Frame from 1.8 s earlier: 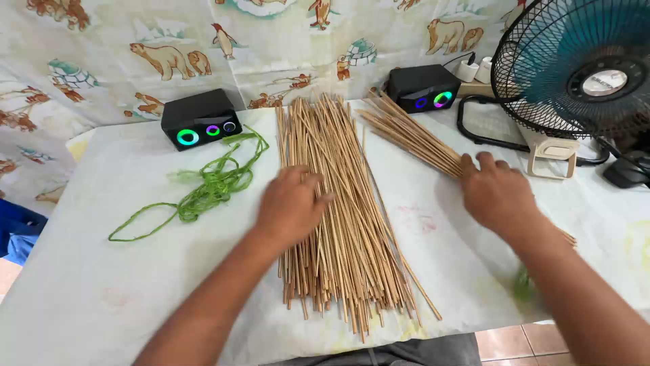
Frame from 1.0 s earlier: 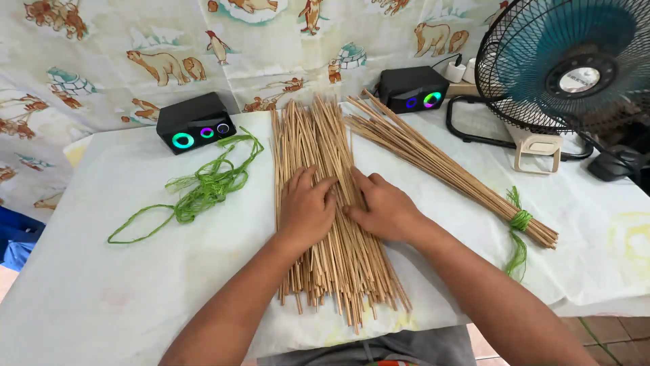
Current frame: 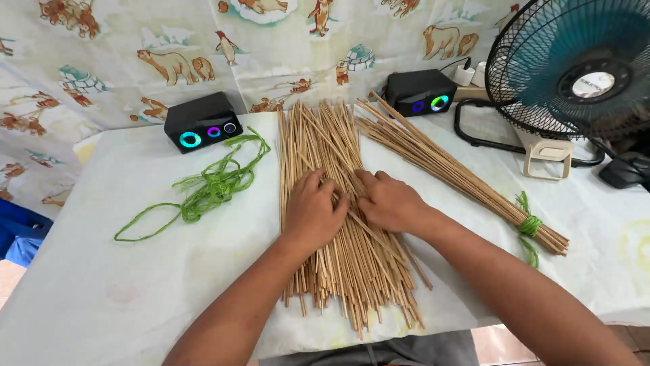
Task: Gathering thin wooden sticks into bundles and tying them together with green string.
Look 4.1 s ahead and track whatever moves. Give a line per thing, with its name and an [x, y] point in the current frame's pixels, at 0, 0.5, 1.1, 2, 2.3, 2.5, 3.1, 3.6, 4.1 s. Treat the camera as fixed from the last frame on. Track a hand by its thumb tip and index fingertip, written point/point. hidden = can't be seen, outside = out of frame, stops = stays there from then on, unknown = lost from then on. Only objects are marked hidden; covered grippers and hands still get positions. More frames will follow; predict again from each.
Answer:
large bunch of wooden sticks: [372, 206] [375, 205] [379, 205] [395, 198] [398, 191] [397, 192] [397, 193] [417, 185] [443, 153]
left hand: [345, 196]/[339, 193] [340, 201]/[348, 195] [350, 206]/[345, 200] stops
right hand: [364, 199]/[361, 174] [367, 202]/[362, 163] [370, 207]/[369, 166] [395, 202]/[378, 169] [394, 196]/[384, 159] [393, 199]/[385, 161] [400, 203]/[385, 164] [405, 187]/[399, 155] [439, 181]/[447, 101]

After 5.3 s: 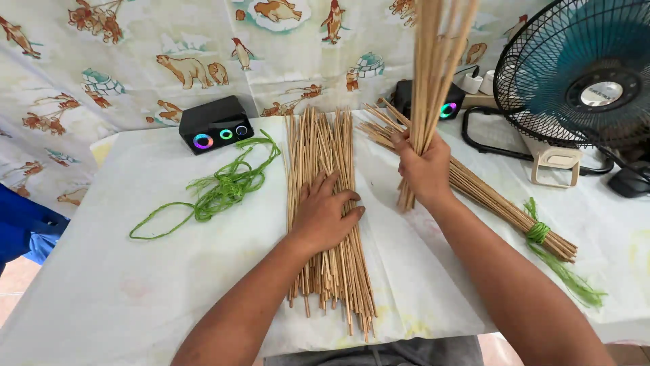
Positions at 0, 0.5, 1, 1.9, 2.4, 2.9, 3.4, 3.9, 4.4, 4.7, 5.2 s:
large bunch of wooden sticks: [431, 81] [466, 80] [435, 76] [323, 77] [400, 85] [395, 84] [378, 84] [405, 89] [383, 91] [379, 91] [393, 91]
small handful of wooden sticks: hidden hidden hidden hidden hidden hidden hidden hidden [352, 214] [352, 213] [332, 169]
left hand: [360, 209]/[357, 200] [360, 208]/[357, 199] [365, 203]/[358, 185] [385, 102]/[393, 104] [431, 151]/[422, 132] [423, 139]/[420, 133] [411, 131]/[411, 137] [354, 142]/[355, 137] [351, 181]/[347, 176] [351, 178]/[346, 166] [333, 130]/[337, 130]
right hand: [396, 137]/[402, 140] [395, 133]/[397, 131] [387, 144]/[385, 150] [353, 190]/[361, 194] [358, 184]/[366, 187] [352, 177]/[361, 177] [345, 186]/[345, 164] [383, 158]/[381, 158] [378, 169]/[375, 168] [377, 170]/[374, 168] [381, 167]/[378, 165]

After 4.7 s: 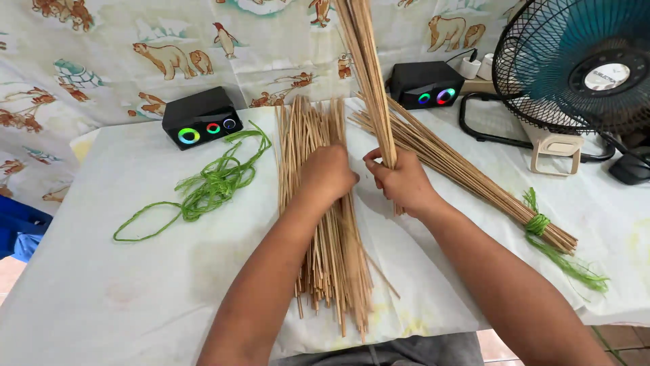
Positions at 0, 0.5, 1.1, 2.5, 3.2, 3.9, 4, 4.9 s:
large bunch of wooden sticks: [372, 78] [386, 79] [392, 77] [357, 72] [348, 69] [373, 72] [375, 72] [361, 68]
small handful of wooden sticks: [345, 208] [324, 163] [257, 90] hidden hidden hidden hidden hidden
left hand: [343, 172]/[338, 160] [323, 122]/[328, 121] [230, 45]/[254, 41] [353, 98]/[370, 93] [386, 98]/[382, 96] [421, 129]/[411, 114] [417, 134]/[412, 126] [402, 120]/[412, 121]
right hand: [371, 163]/[367, 161] [375, 160]/[372, 157] [369, 154]/[361, 158] [357, 170]/[357, 197] [367, 195]/[349, 169] [354, 183]/[357, 182] [355, 181]/[357, 179] [356, 172]/[355, 169]

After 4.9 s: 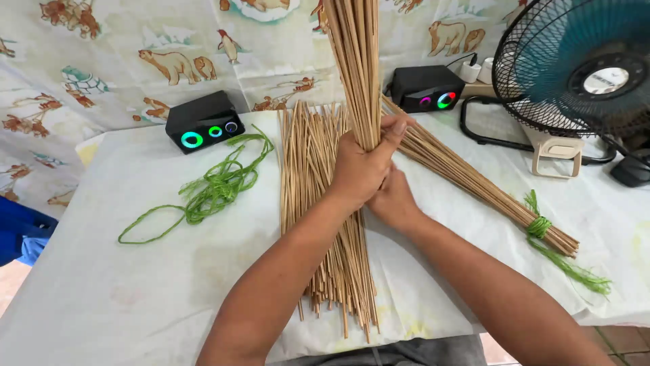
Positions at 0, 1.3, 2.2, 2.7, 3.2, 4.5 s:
large bunch of wooden sticks: [362, 73] [386, 71] [422, 70] [439, 74] [448, 70] [345, 75]
few wooden sticks: hidden [325, 199] [332, 105] [339, 11] [372, 93] hidden
left hand: [402, 124]/[411, 125] [327, 173]/[321, 182] [343, 70]/[367, 87] outside/[343, 32] [387, 119]/[390, 144] [394, 93]/[389, 94]
right hand: [357, 175]/[356, 172] [369, 158]/[367, 157] [378, 146]/[373, 147] [392, 137]/[386, 144] [395, 139]/[388, 142] [363, 178]/[368, 164]

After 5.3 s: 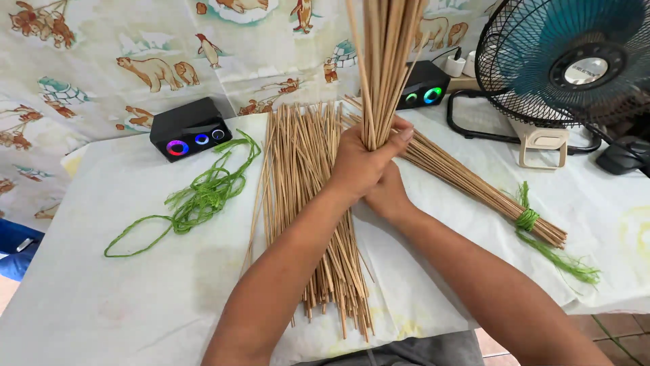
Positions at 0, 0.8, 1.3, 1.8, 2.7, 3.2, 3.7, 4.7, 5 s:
large bunch of wooden sticks: [383, 71] [385, 76] [377, 74] [373, 77] [356, 78] [363, 79] [403, 71] [341, 80] [314, 84]
few wooden sticks: hidden hidden hidden [272, 197] [274, 194] [263, 114] [250, 92] hidden hidden
left hand: [413, 131]/[409, 124] [352, 90]/[352, 71] [286, 170]/[278, 173] [287, 163]/[283, 174] [288, 157]/[284, 166] [253, 87]/[270, 86] [256, 83]/[297, 97] [335, 108]/[366, 119] [367, 111]/[363, 108]
right hand: [348, 171]/[347, 169] [359, 164]/[357, 160] [362, 166]/[356, 159] [361, 164]/[355, 159] [357, 167]/[354, 162] [356, 166]/[353, 162] [368, 148]/[366, 146] [352, 170]/[364, 185] [343, 176]/[354, 181]

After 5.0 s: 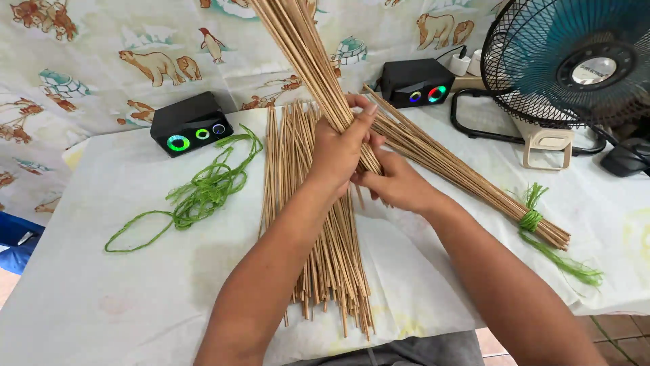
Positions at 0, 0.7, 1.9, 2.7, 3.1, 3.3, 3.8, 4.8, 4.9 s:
large bunch of wooden sticks: [320, 78] [340, 78] [367, 73] [395, 71] [474, 67] [471, 70] [382, 72] [142, 72] [134, 77]
green string: [207, 190] [207, 190] [192, 198] [235, 184] [263, 193] [264, 190] [246, 181] [265, 189] [262, 190]
left hand: [374, 107]/[370, 105] [390, 109]/[391, 97] [276, 88]/[259, 100] [334, 134]/[337, 135] [283, 125]/[281, 120] [276, 130]/[275, 129] [394, 142]/[367, 107] [223, 63]/[218, 46] [214, 70]/[207, 50]
right hand: [348, 173]/[359, 178] [353, 180]/[361, 176] [362, 166]/[356, 162] [353, 163]/[344, 151] [425, 116]/[397, 93] [402, 122]/[399, 135] [371, 168]/[375, 179] [377, 171]/[363, 153] [387, 161]/[378, 143]

